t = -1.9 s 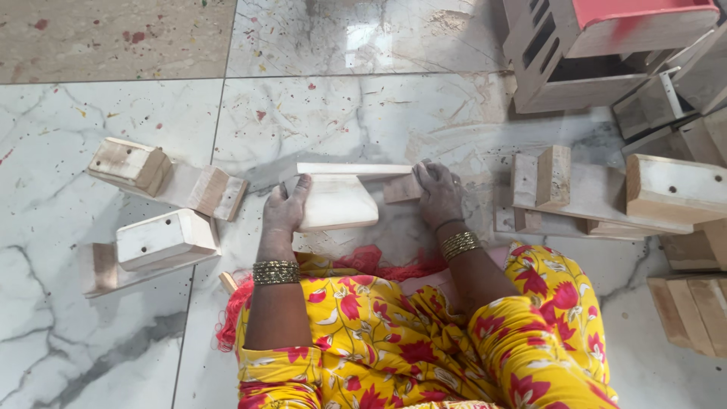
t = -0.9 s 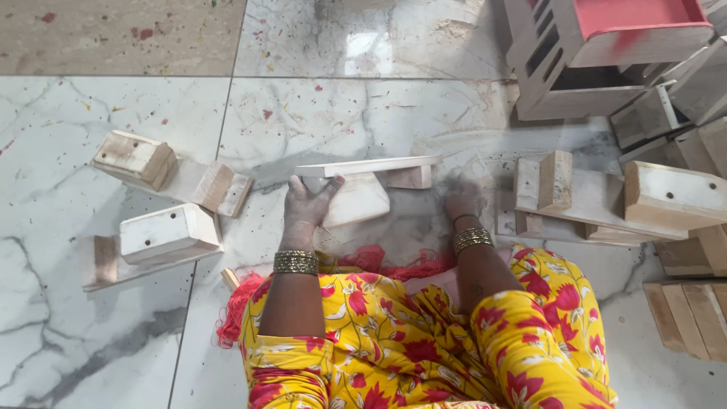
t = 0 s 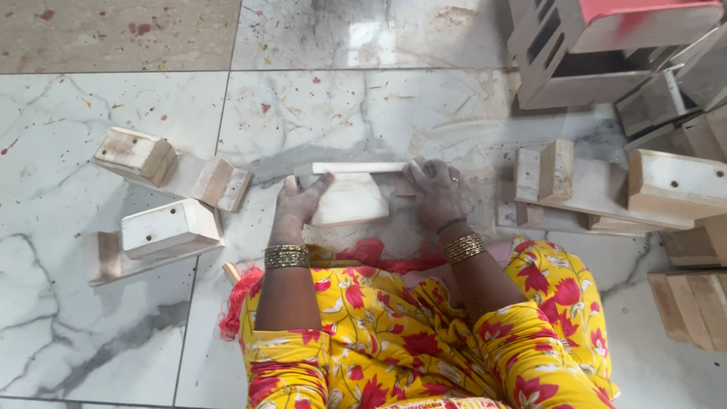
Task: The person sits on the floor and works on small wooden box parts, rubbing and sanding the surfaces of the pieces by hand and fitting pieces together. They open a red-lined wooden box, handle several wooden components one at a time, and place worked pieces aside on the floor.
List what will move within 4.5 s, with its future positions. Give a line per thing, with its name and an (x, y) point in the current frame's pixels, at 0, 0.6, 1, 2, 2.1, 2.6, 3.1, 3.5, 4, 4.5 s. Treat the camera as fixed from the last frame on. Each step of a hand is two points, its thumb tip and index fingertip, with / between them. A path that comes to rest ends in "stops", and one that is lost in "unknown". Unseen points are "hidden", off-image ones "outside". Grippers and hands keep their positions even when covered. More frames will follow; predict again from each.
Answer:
wooden toy base with pale bevelled block: (359, 190) (363, 185) (365, 186) (371, 182) (373, 181) (389, 174) (374, 173) (376, 168) (365, 182) (367, 187)
small piece of sandpaper: (410, 170) hidden hidden (455, 185) (505, 203) (682, 318) (469, 209) (449, 202) (429, 196) (429, 198)
left hand: (331, 174)/(303, 180) (335, 171)/(308, 183) (336, 172)/(307, 182) (338, 163)/(322, 174) (336, 165)/(329, 179) (373, 158)/(329, 179) (366, 143)/(325, 134) (369, 136)/(340, 113) (299, 166)/(311, 167) (330, 185)/(321, 177)
right hand: (427, 186)/(419, 169) (443, 180)/(440, 166) (440, 180)/(433, 164) (472, 203)/(463, 177) (517, 228)/(506, 195) (686, 340)/(690, 302) (477, 228)/(465, 201) (448, 215)/(447, 196) (429, 210)/(425, 185) (428, 223)/(428, 184)

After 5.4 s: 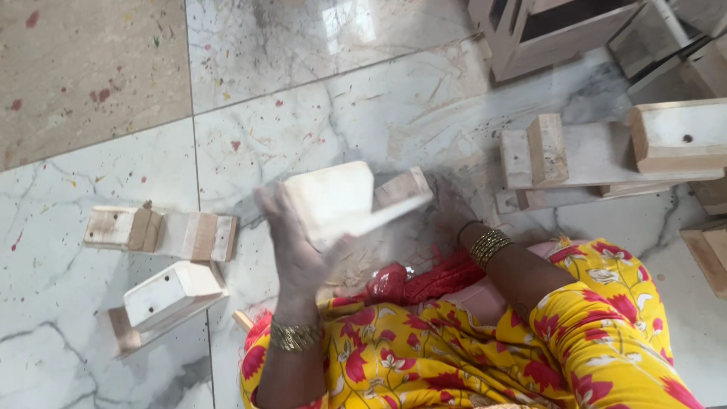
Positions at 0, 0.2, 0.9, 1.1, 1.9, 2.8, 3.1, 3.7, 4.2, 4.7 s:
wooden toy base with pale bevelled block: (350, 204) (345, 215) (356, 209) (355, 209) (342, 202) (352, 199) (357, 203) (379, 205) (395, 204) (396, 204)
small piece of sandpaper: hidden hidden (423, 208) (420, 209) hidden hidden hidden hidden (417, 237) hidden
left hand: (340, 234)/(283, 188) (275, 214)/(256, 200) (293, 189)/(302, 196) (281, 187)/(273, 190) (297, 204)/(295, 199) (313, 207)/(304, 193) (318, 209)/(307, 193) (355, 229)/(330, 191) (358, 235)/(342, 193) (370, 238)/(359, 195)
right hand: (425, 204)/(434, 171) (432, 208)/(428, 171) (417, 229)/(410, 195) (411, 232)/(411, 195) (420, 200)/(423, 169) (437, 201)/(446, 160) (447, 192)/(447, 151) (433, 204)/(437, 174) (418, 244)/(418, 223) (421, 213)/(412, 196)

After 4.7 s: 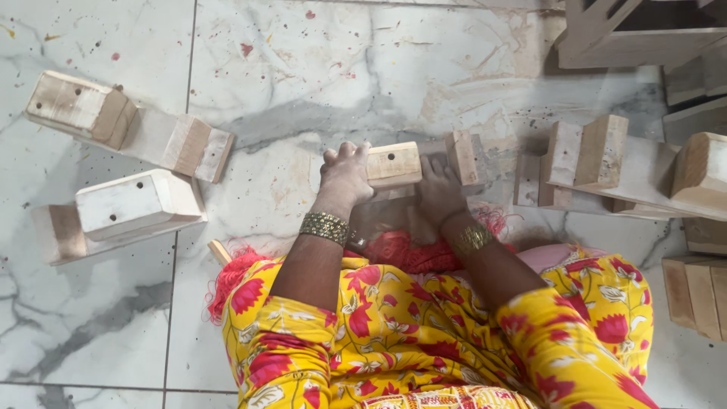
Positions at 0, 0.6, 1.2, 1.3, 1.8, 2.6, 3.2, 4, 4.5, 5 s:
wooden toy base with pale bevelled block: (403, 167) (400, 171) (403, 168) (404, 167) (412, 165) (419, 161) (428, 141) (427, 138) (418, 137) (421, 134)
left hand: (367, 195)/(366, 146) (360, 191)/(368, 147) (367, 185)/(365, 144) (369, 186)/(366, 145) (371, 186)/(373, 143) (369, 182)/(369, 142) (394, 176)/(377, 130) (393, 178)/(374, 129) (371, 174)/(375, 126) (371, 172)/(374, 126)
right hand: (421, 183)/(416, 163) (404, 191)/(397, 177) (416, 162)/(420, 133) (414, 170)/(419, 141) (416, 165)/(425, 139) (403, 214)/(422, 179) (374, 220)/(381, 199) (419, 188)/(423, 160) (423, 177)/(420, 148) (425, 166)/(418, 135)

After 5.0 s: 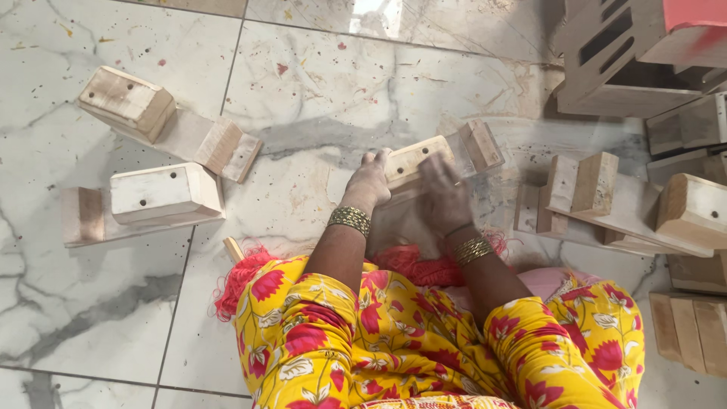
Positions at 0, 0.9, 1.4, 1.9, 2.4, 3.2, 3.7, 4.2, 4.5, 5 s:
wooden toy base with pale bevelled block: (429, 160) (423, 167) (421, 167) (428, 175) (430, 180) (429, 177) (428, 177) (430, 178) (429, 178) (438, 178)
small piece of sandpaper: hidden hidden (429, 144) (452, 158) (448, 165) (434, 148) (435, 148) (448, 167) (425, 146) (432, 168)
left hand: (380, 191)/(386, 149) (385, 197)/(390, 155) (385, 196)/(385, 155) (381, 199)/(392, 159) (393, 201)/(395, 167) (394, 205)/(389, 166) (393, 203)/(391, 166) (390, 200)/(393, 168) (394, 206)/(393, 166) (400, 189)/(394, 163)
right hand: (430, 191)/(426, 161) (421, 189)/(429, 151) (436, 168)/(436, 133) (459, 155)/(449, 139) (453, 152)/(432, 148) (443, 143)/(428, 135) (445, 148)/(432, 139) (447, 163)/(434, 156) (433, 136)/(421, 142) (404, 179)/(409, 168)

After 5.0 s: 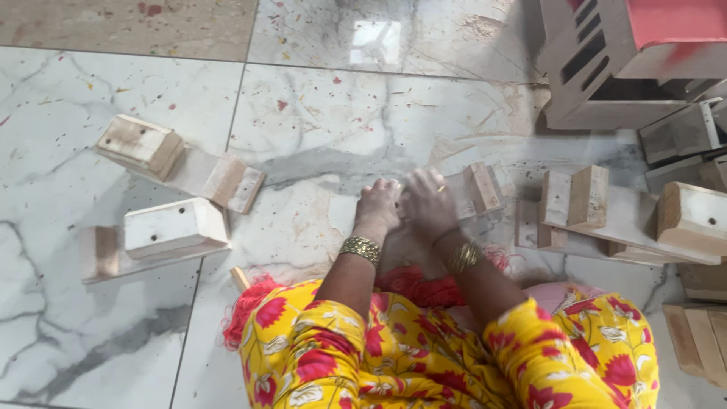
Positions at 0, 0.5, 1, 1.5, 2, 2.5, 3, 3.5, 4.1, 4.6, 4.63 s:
wooden toy base with pale bevelled block: (437, 199) (421, 196) (393, 175) (255, 155) (256, 149) (257, 132) (200, 125) (212, 129) stops
wooden toy base with white-topped block: (164, 235) (164, 235) (164, 235) (164, 235) (164, 235) (164, 235) (164, 235) (154, 244) (125, 230) (183, 219) (183, 219)
small piece of sandpaper: (432, 188) (441, 210) (450, 234) (436, 240) (426, 247) (427, 248) (426, 248) (429, 234) (438, 230) (557, 261) (568, 267)
left hand: (402, 211)/(394, 186) (404, 210)/(402, 176) (398, 191)/(365, 172) (281, 164)/(252, 183) (299, 145)/(248, 176) (325, 156)/(311, 130) (263, 131)/(250, 112) (209, 221)/(144, 226) (189, 187)/(144, 193) (291, 192)/(273, 166) (304, 194)/(290, 166)
right hand: (405, 201)/(409, 190) (417, 198)/(421, 185) (443, 214)/(454, 196) (423, 244)/(430, 219) (419, 256)/(424, 227) (423, 260)/(427, 231) (421, 260)/(424, 233) (419, 243)/(423, 211) (427, 239)/(431, 206) (545, 278)/(560, 236) (553, 287)/(570, 244)

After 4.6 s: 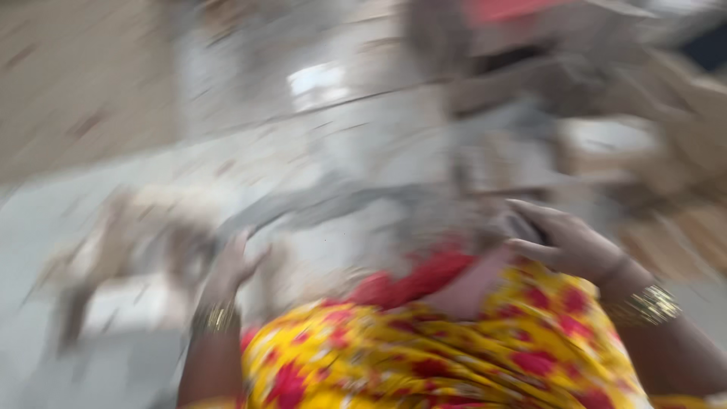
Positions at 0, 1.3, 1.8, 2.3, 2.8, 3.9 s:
small piece of sandpaper: (523, 225) outside outside (591, 174) (440, 218) hidden
red-lined wooden box: hidden outside outside (428, 157) (398, 243) (360, 235)
left hand: (273, 244)/(254, 222) (436, 277)/(433, 253) (392, 288)/(390, 259) (389, 249)/(364, 212) (387, 253)/(364, 242) (337, 235)/(342, 237)
right hand: (515, 247)/(518, 203) outside outside (454, 206)/(454, 191) (425, 181)/(410, 187) (381, 215)/(361, 219)

